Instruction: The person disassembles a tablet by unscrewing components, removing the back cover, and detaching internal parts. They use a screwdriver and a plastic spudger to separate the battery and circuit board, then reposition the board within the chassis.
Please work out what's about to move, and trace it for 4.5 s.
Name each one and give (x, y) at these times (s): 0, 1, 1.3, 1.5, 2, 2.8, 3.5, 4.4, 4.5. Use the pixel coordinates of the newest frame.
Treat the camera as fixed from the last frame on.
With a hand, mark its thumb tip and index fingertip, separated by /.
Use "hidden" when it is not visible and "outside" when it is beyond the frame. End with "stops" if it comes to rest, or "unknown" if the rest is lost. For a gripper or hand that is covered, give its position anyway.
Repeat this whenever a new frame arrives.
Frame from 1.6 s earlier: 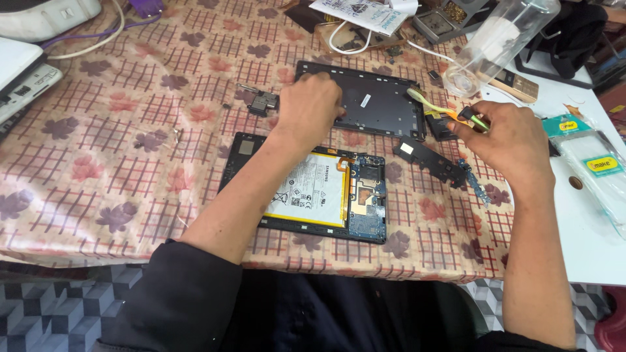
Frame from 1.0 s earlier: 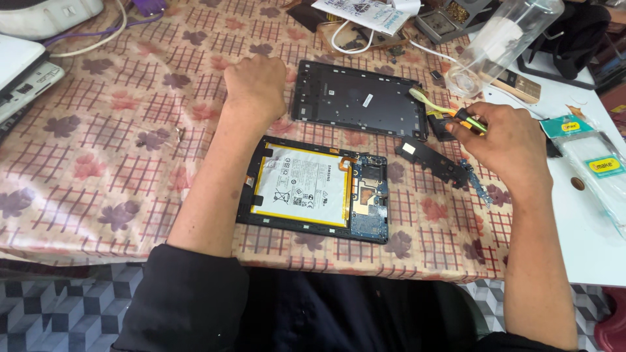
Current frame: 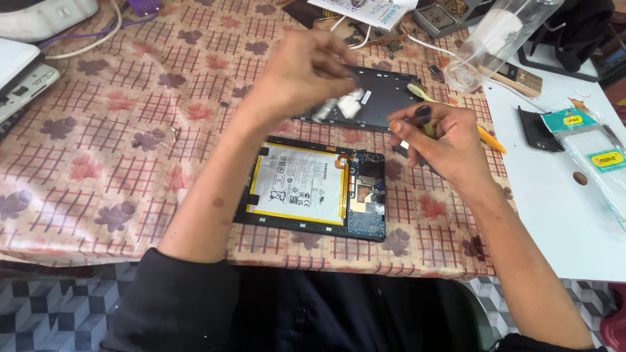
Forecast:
green and black precision screwdriver: (427, 127) (416, 131) (414, 134) (409, 139) (401, 143) (395, 151) (407, 74) (385, 71) (384, 70)
small silver metal shield plate: (346, 104) (371, 160) (367, 162) (365, 164) (364, 163) (361, 168) (370, 172) stops
left hand: (347, 90)/(348, 67) (348, 155)/(351, 141) (342, 158)/(344, 151) (341, 158)/(339, 151) (346, 161)/(346, 150) (353, 188)/(360, 155) (347, 186)/(366, 164) stops
right hand: (397, 128)/(394, 121) (391, 155)/(390, 149) (386, 158)/(387, 153) (382, 162)/(384, 158) (377, 164)/(379, 159) (373, 169)/(395, 166) (393, 73)/(421, 36) (369, 83)/(414, 44) (369, 82)/(414, 42)

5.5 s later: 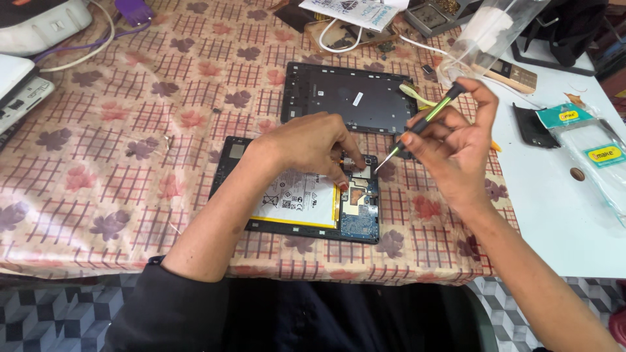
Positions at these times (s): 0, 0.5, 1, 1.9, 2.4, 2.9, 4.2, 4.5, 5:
green and black precision screwdriver: (421, 125) (406, 141) (405, 141) (406, 145) (406, 145) (406, 147) (403, 152) stops
left hand: (339, 191)/(362, 167) (339, 189)/(365, 170) (342, 200)/(366, 172) (357, 189)/(368, 181) (362, 189)/(358, 180) (364, 187)/(359, 179) (346, 201)/(369, 169) stops
right hand: (407, 137)/(459, 85) (395, 153)/(435, 96) (394, 152)/(434, 96) (394, 160)/(437, 108) (394, 159)/(438, 110) (395, 160)/(439, 114) (394, 163)/(438, 119) (392, 163)/(434, 118) (393, 163)/(435, 115)

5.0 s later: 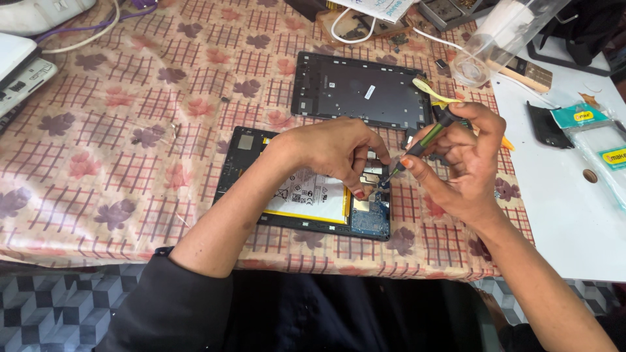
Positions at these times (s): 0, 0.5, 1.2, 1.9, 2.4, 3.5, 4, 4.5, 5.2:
green and black precision screwdriver: (419, 148) (411, 149) (417, 147) (416, 151) (428, 151) (427, 94) (419, 91) (439, 86) (449, 88)
left hand: (357, 196)/(382, 164) (357, 195)/(381, 165) (351, 195)/(377, 162) (347, 193)/(371, 161) (346, 194)/(374, 160) (322, 111)/(336, 104) (323, 113)/(330, 99) (370, 119)/(368, 109) (367, 122)/(380, 105)
right hand: (408, 159)/(456, 111) (410, 163)/(440, 111) (415, 154)/(452, 110) (414, 161)/(451, 124) (405, 151)/(462, 115) (415, 105)/(467, 79) (405, 104)/(458, 76) (425, 97)/(491, 68) (434, 105)/(513, 71)

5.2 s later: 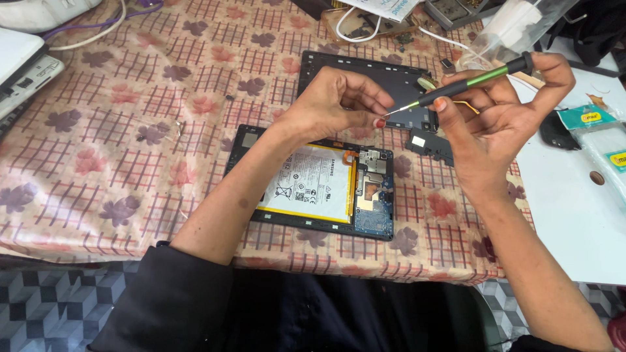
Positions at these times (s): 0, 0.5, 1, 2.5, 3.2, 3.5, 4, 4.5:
green and black precision screwdriver: (455, 88) (457, 89) (452, 93) (426, 146) (412, 159) (414, 163) (413, 158) (416, 166)
left hand: (372, 122)/(385, 105) (373, 123)/(387, 107) (374, 123)/(387, 109) (362, 166)/(374, 150) (359, 175)/(369, 160) stops
right hand: (439, 105)/(521, 71) (440, 106)/(523, 74) (435, 104)/(518, 73) (421, 156)/(472, 109) (407, 174)/(445, 124) (418, 167)/(452, 127) (405, 169)/(444, 127) (419, 175)/(448, 130)

